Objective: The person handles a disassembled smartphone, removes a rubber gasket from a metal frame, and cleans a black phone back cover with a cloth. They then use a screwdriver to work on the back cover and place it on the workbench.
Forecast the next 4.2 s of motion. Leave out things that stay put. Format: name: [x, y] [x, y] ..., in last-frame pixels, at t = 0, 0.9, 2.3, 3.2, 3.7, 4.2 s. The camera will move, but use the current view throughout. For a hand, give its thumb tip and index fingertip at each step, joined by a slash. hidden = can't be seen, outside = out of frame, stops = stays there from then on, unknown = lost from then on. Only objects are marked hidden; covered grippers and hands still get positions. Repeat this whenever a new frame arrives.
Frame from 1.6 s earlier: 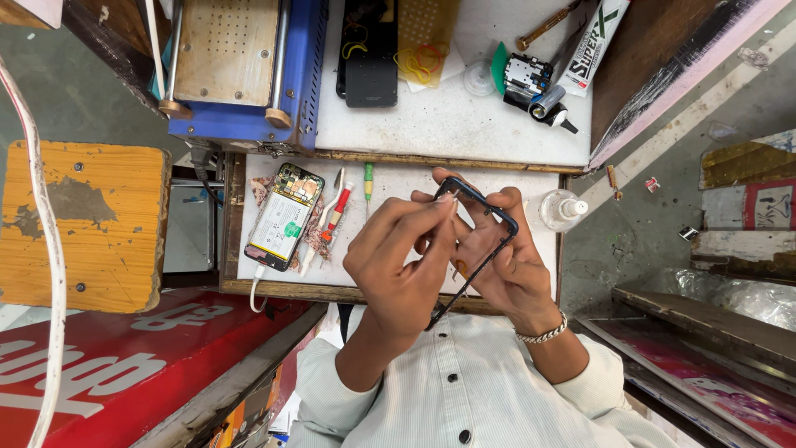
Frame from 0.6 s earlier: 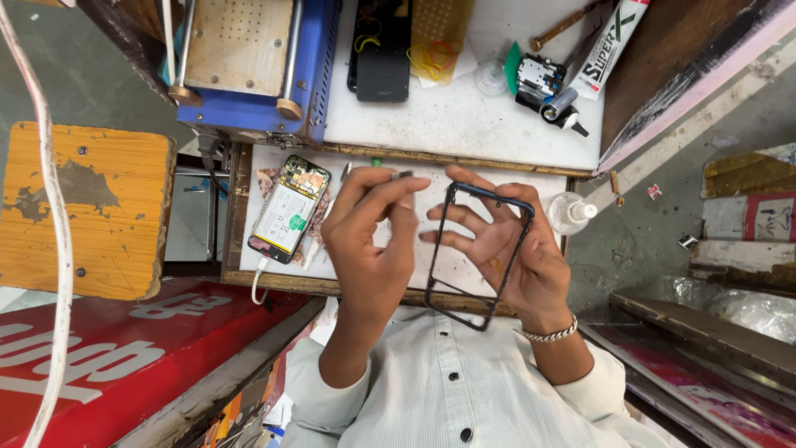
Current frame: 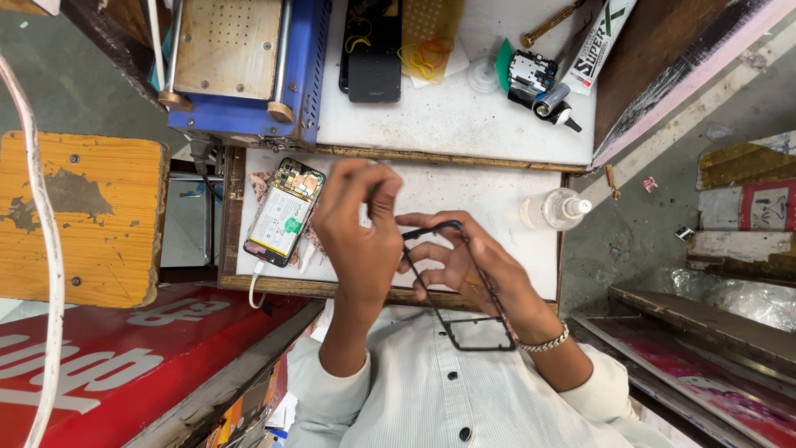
black phone frame: [458, 286] [498, 33] [493, 83] stops
black phone back cover: [374, 56] [374, 56] [395, 94] [424, 210] [429, 212] [446, 214]
yellow rubber bands: [357, 44] [357, 44] [376, 83] [409, 207] [405, 175] hidden
camera lens cover plate: hidden hidden [379, 60] [404, 178] hidden hidden
small black plastic bracket: hidden hidden [399, 54] [426, 175] [423, 178] [431, 183]
left hand: [394, 176]/[387, 177] [385, 241]/[385, 217] [364, 142]/[369, 152] [399, 201]/[398, 206] [390, 159]/[394, 163] [494, 45]/[501, 36]
right hand: [480, 231]/[427, 221] [555, 70]/[539, 75] [425, 131]/[423, 111] [455, 243]/[451, 222] [458, 245]/[452, 225] [466, 246]/[459, 227]

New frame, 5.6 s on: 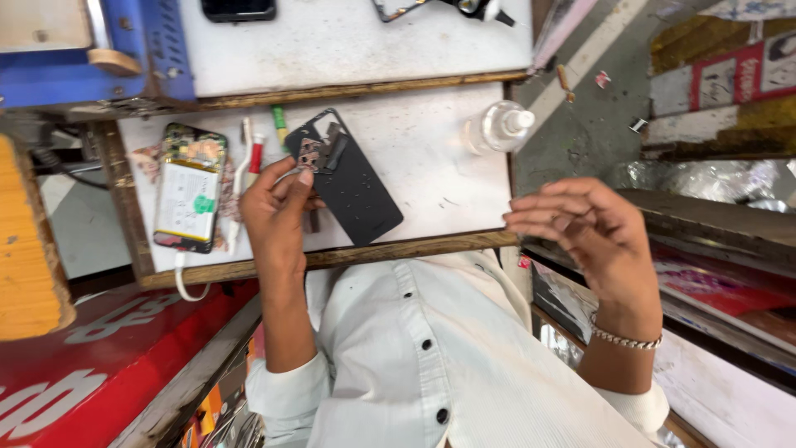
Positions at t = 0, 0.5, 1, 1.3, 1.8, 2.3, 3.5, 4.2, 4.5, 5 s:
black phone back cover: [346, 178] [353, 180] [387, 197] [387, 194] [385, 194] [400, 187] [402, 184] [403, 185] [399, 184] [402, 175]
camera lens cover plate: [310, 153] [321, 156] [361, 169] [364, 166] [364, 171] [347, 155] hidden hidden hidden hidden
small black plastic bracket: [333, 149] [345, 152] [387, 166] [389, 163] [390, 178] [403, 176] [338, 140] [327, 140] stops
left hand: [310, 173]/[301, 158] [319, 175]/[310, 159] [352, 187]/[352, 170] [341, 182]/[336, 161] [354, 183]/[347, 167] [335, 164]/[335, 154] [325, 151]/[325, 153] [403, 173]/[391, 153] [396, 171]/[387, 166] [399, 167]/[393, 152]
right hand: [561, 221]/[544, 187] [658, 177]/[678, 155] [434, 193]/[413, 180] [414, 192]/[397, 186] [409, 194]/[394, 188] [425, 188]/[409, 181] [426, 188]/[413, 179] [428, 188]/[413, 179] [421, 185]/[405, 178] [423, 177]/[409, 167]

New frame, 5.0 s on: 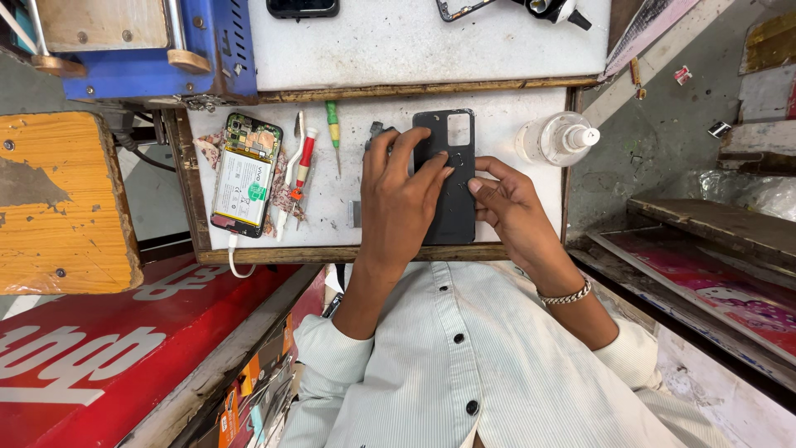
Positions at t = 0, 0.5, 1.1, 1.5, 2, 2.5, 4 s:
black phone back cover: [449, 178] [447, 175] [446, 164] [439, 161] [436, 166] [447, 166] [600, 289]
left hand: [447, 172]/[442, 156] [369, 142]/[364, 136] [375, 147]/[369, 140] [358, 168]/[357, 161] [378, 198]/[378, 186] [379, 192]/[379, 179] [599, 201]/[582, 200]
right hand: [470, 182]/[457, 170] [473, 183]/[462, 171] [470, 176]/[460, 163] [452, 174]/[450, 161] [445, 176]/[456, 173] [457, 178]/[469, 177] [650, 288]/[596, 242]

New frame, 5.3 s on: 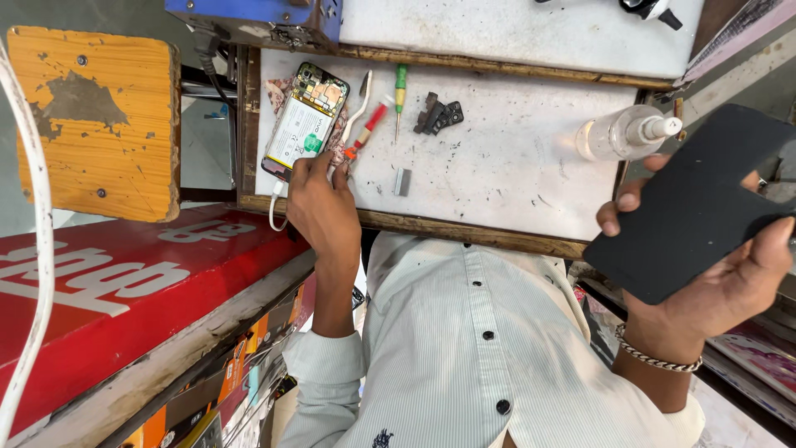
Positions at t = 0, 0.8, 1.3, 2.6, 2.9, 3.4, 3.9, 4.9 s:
black phone back cover: [694, 203] [651, 193] [624, 181] [616, 196] [607, 189] [577, 151] [708, 191] [719, 183]
dirty cleaning cloth: hidden hidden hidden hidden outside [568, 196] [678, 299] [728, 155]
left hand: [342, 172]/[329, 156] [340, 136]/[334, 122] [334, 144]/[330, 130] unknown
right hand: [785, 236]/[703, 189] [726, 194]/[646, 154] [694, 177]/[616, 138] [691, 186]/[597, 136] [683, 170]/[592, 126] [643, 153]/[575, 95] outside/[751, 123] outside/[794, 108]

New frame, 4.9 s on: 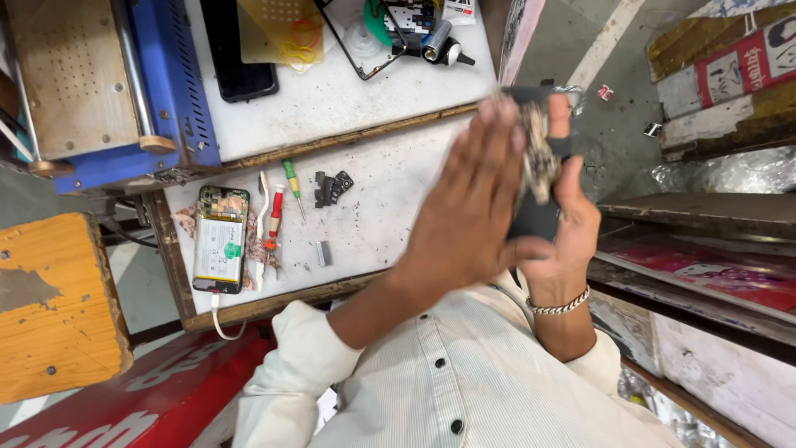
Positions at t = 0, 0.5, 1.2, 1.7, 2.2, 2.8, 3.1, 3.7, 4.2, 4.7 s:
black phone back cover: [541, 168] [501, 152] [513, 156] [506, 149] [440, 174] [393, 162] [374, 163] [384, 196] [396, 236] [395, 220]
dirty cleaning cloth: [532, 147] [538, 189] [524, 198] [517, 206] [475, 202] [440, 184] [361, 90] [303, 101] [330, 149] [327, 190]
left hand: [543, 258]/[511, 152] [558, 289]/[535, 174] [550, 309]/[525, 197] [542, 332]/[527, 226] [511, 314]/[486, 215] [491, 307]/[460, 199] [434, 214]/[384, 121] [390, 184]/[319, 114] [400, 215]/[371, 156] [304, 177]/[314, 161]
right hand: [595, 155]/[562, 97] [589, 145]/[509, 105] [593, 129]/[538, 77] [557, 126]/[536, 72] [492, 145]/[448, 106] [453, 117]/[386, 99] [437, 122]/[363, 126] [411, 151]/[359, 160] [394, 157]/[345, 164] [391, 163]/[343, 168]

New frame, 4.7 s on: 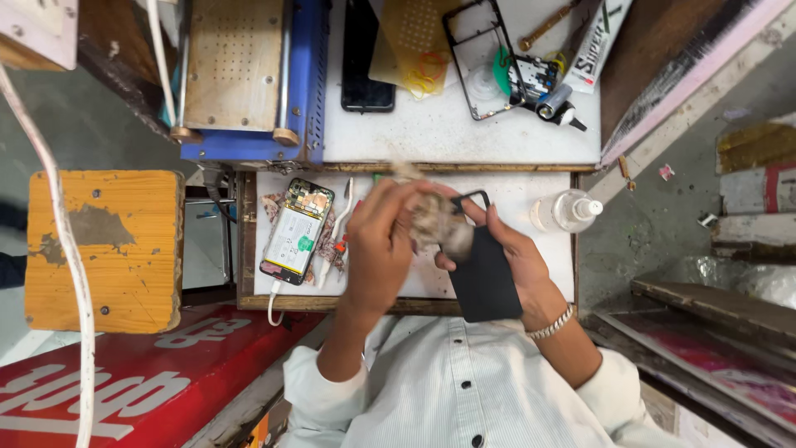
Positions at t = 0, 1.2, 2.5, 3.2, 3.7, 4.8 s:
dirty cleaning cloth: [433, 218] [493, 196] hidden [421, 56] [421, 56] hidden
blue electric screwdriver tool: hidden hidden hidden outside outside [400, 282]
left hand: [417, 201]/[429, 188] [479, 224]/[488, 196] [327, 222]/[325, 208] outside outside [390, 257]/[405, 236]
right hand: [491, 205]/[440, 197] [499, 196]/[445, 177] [479, 247]/[465, 237] [465, 244]/[456, 232] [466, 246]/[455, 230] [486, 240]/[476, 224]

